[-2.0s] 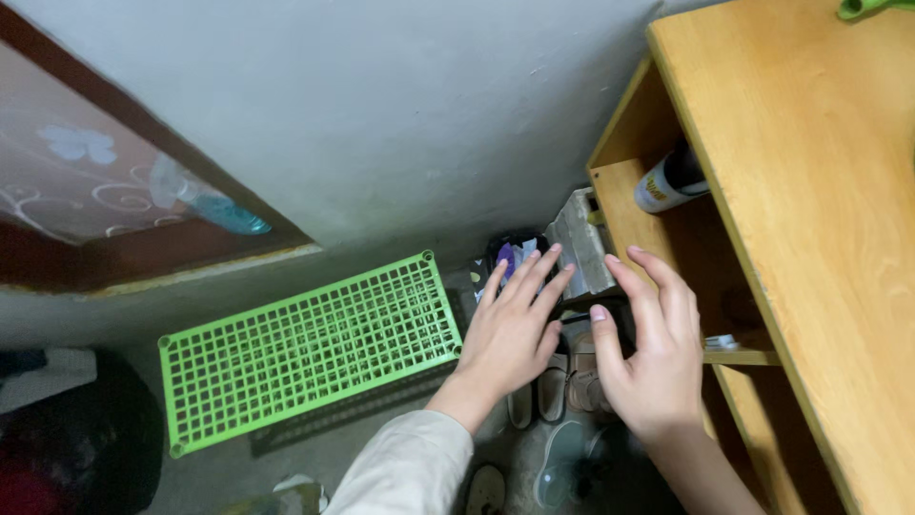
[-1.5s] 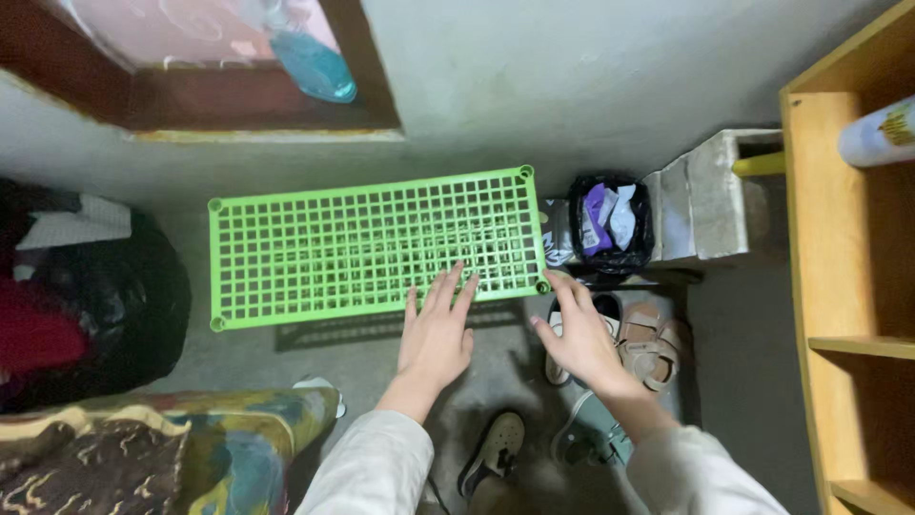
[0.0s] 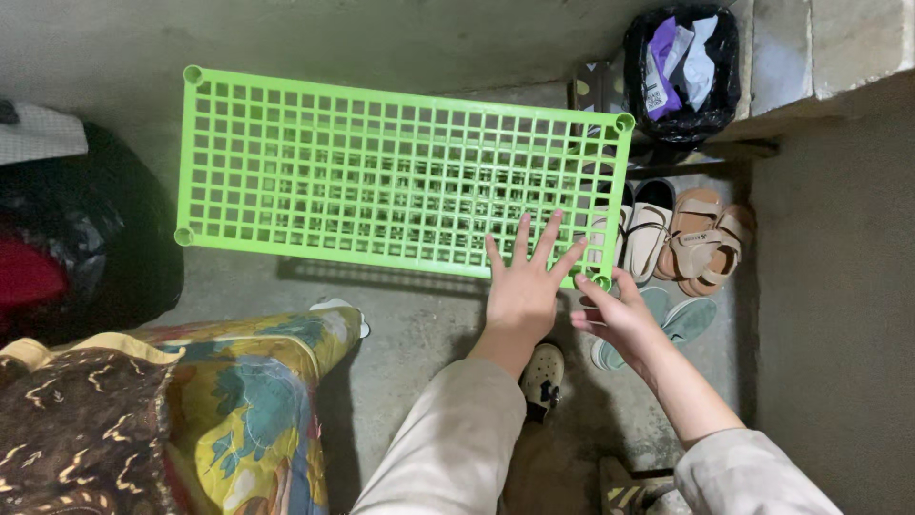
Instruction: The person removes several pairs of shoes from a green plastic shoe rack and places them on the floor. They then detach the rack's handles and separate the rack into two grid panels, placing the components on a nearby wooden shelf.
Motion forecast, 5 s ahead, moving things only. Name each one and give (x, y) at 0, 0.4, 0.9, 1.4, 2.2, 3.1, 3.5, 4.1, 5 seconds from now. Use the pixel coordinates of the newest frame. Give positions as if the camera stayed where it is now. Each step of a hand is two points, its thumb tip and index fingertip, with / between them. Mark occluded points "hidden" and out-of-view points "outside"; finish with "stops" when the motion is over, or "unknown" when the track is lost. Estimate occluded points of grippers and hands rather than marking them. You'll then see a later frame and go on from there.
green plastic grid panel: (403, 177) (403, 179) (388, 182) (398, 193) (396, 188) (415, 185) (404, 176) (401, 186) (386, 196)
left hand: (544, 293)/(587, 235) (543, 283)/(577, 240) (559, 272)/(559, 248) (556, 253)/(558, 254) (555, 263)/(555, 250) (587, 247)/(588, 192) (621, 183)/(615, 119) (610, 177)/(594, 152) (592, 175)/(584, 167)
right hand: (583, 286)/(594, 275) (573, 284)/(594, 276) (569, 318)/(581, 279) (563, 291)/(579, 284) (569, 296)/(577, 291) (617, 259)/(621, 227) (613, 183)/(623, 119) (605, 182)/(606, 146) (590, 196)/(585, 165)

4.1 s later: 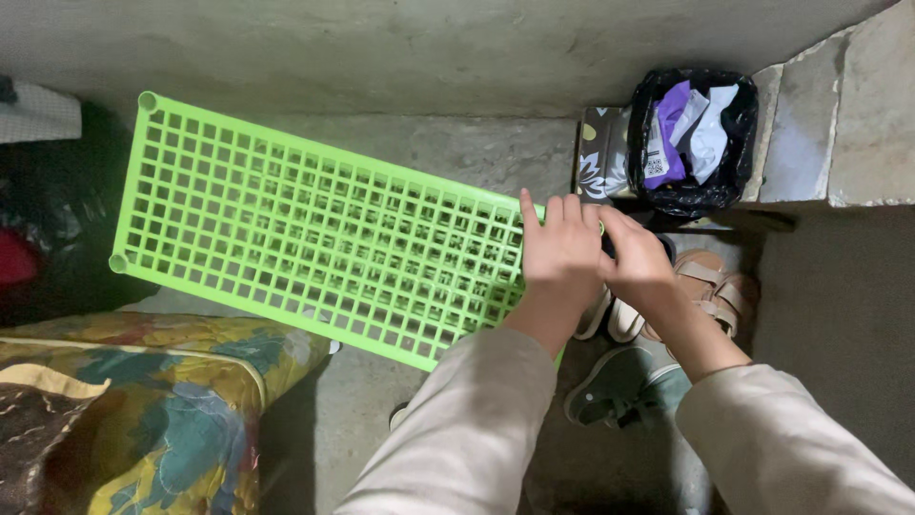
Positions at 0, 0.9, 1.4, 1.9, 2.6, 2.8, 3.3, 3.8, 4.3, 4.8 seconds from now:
green plastic grid panel: (352, 239) (340, 244) (338, 245) (340, 245) (321, 255) (312, 258) (308, 246) (380, 273) (379, 286) (345, 281)
green grid rack base with posts: (389, 250) (380, 255) (383, 252) (390, 253) (344, 271) (336, 274) (329, 261) (364, 270) (362, 281) (328, 280)
left hand: (593, 245)/(580, 216) (578, 237)/(570, 226) (573, 250)/(568, 227) (569, 242)/(559, 229) (489, 259)/(487, 207) (420, 254)/(433, 197) (397, 280)/(413, 208) (454, 314)/(472, 256) (266, 248)/(262, 186) (218, 217)/(200, 149)
right hand: (587, 249)/(591, 211) (572, 260)/(570, 226) (577, 264)/(572, 233) (565, 259)/(568, 237) (586, 247)/(588, 219) (523, 245)/(536, 207) (502, 249)/(492, 202) (575, 281)/(564, 229) (529, 247)/(531, 205) (302, 188)/(313, 147)

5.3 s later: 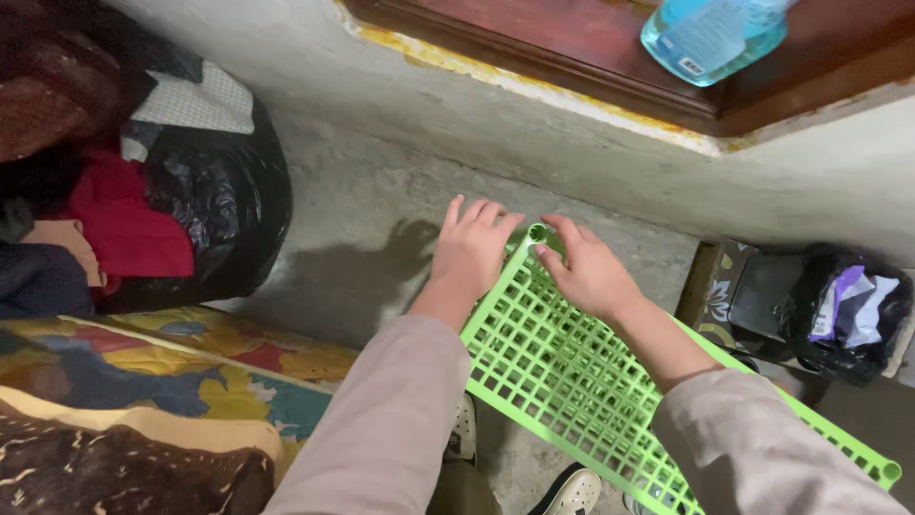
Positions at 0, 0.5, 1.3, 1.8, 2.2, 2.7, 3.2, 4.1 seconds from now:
green plastic grid panel: (629, 393) (620, 390) (626, 393) (630, 363) (635, 359) (659, 345) (661, 335) (645, 382)
green grid rack base with posts: (600, 375) (608, 379) (615, 373) (605, 322) (601, 312) (619, 304) (618, 300) (604, 312)
left hand: (501, 251)/(517, 217) (503, 256)/(520, 228) (502, 247)/(506, 224) (428, 318)/(447, 291) (432, 345)/(435, 299) (431, 329)/(442, 292) (443, 323)/(436, 302) (444, 294)/(438, 262)
right hand: (542, 248)/(549, 218) (535, 240)/(534, 227) (532, 237)/(529, 218) (455, 342)/(448, 304) (445, 353)/(425, 325) (450, 334)/(438, 316) (455, 327)/(443, 309) (534, 369)/(571, 297)

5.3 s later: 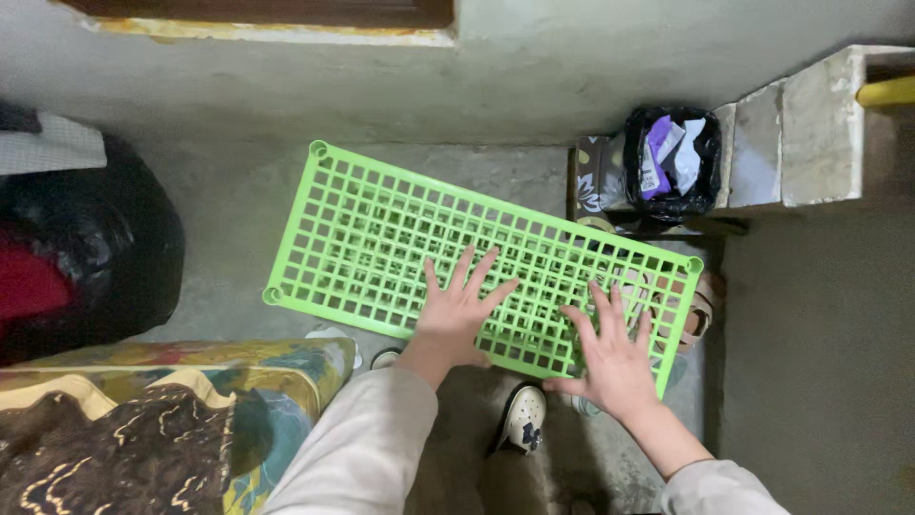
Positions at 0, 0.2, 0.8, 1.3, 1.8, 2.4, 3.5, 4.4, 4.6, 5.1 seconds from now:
green plastic grid panel: (482, 272) (482, 272) (502, 271) (616, 304) hidden hidden hidden hidden outside hidden
left hand: (476, 370)/(516, 282) (460, 366)/(519, 285) (460, 376)/(534, 285) (494, 490)/(679, 337) unknown
right hand: (548, 389)/(567, 301) (554, 396)/(559, 294) (585, 408)/(592, 302) outside/(809, 377) unknown

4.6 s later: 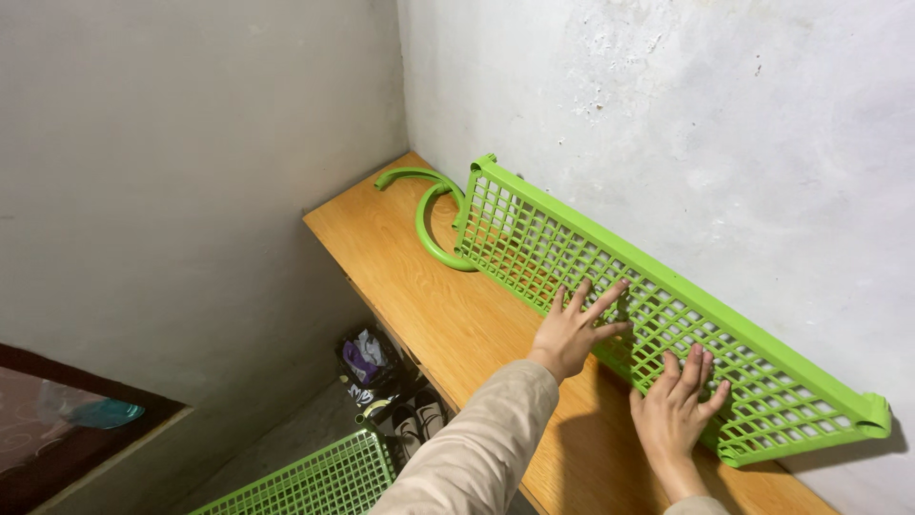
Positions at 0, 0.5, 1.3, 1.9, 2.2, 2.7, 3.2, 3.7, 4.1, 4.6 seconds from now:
green plastic grid panel: (636, 315) (635, 305) (652, 307) (647, 311) (647, 313) (637, 306) (638, 305) (637, 303) (627, 307) (616, 300)
left hand: (582, 341)/(626, 322) (582, 343)/(630, 321) (560, 335)/(615, 307) (568, 323)/(634, 290) (569, 322)/(632, 287) (566, 318)/(625, 276) (565, 313)/(613, 269) (561, 312)/(604, 266) (558, 309)/(601, 261) (567, 304)/(632, 264)
right hand: (636, 389)/(671, 354) (636, 358)/(665, 343) (674, 301)/(675, 272) (683, 299)/(678, 273) (681, 297)/(677, 273) (669, 293)/(678, 268) (670, 288)/(671, 262) (668, 286)/(671, 259) (652, 287)/(673, 257) (633, 293)/(645, 260)

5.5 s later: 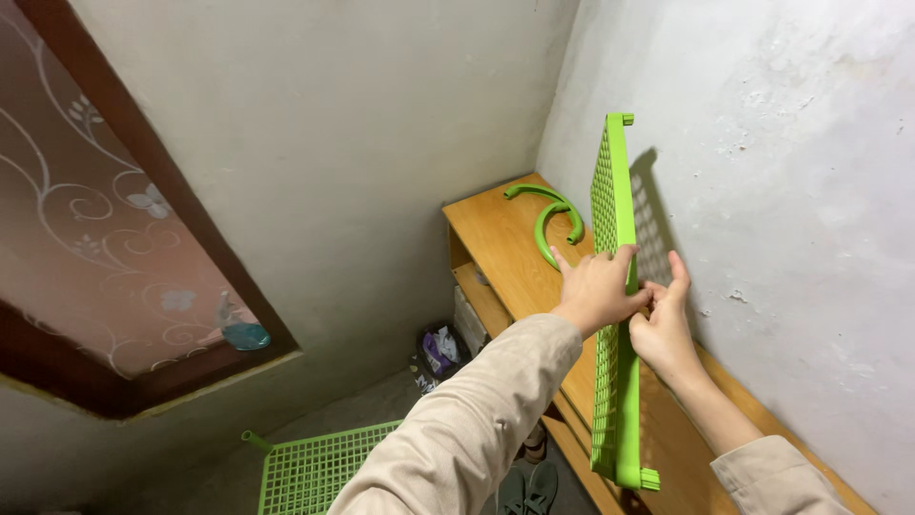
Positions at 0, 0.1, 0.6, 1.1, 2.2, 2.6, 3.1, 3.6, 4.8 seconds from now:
green plastic grid panel: (613, 286) (591, 285) (497, 296) (635, 311) (717, 322) (690, 345) (648, 380) (653, 371) hidden
left hand: (647, 298)/(629, 246) (618, 288)/(602, 236) (526, 260)/(549, 229) (593, 278)/(619, 234) (643, 315)/(668, 276) (640, 319)/(671, 273) (602, 341)/(624, 299) (564, 349)/(581, 302) (318, 428)/(315, 390)
right hand: (638, 315)/(675, 256) (605, 310)/(640, 247) (577, 258)/(568, 242) (657, 278)/(653, 261) (758, 309)/(768, 294) (711, 315)/(730, 281) (696, 369)/(713, 342) (595, 350)/(602, 318) (388, 392)/(392, 365)

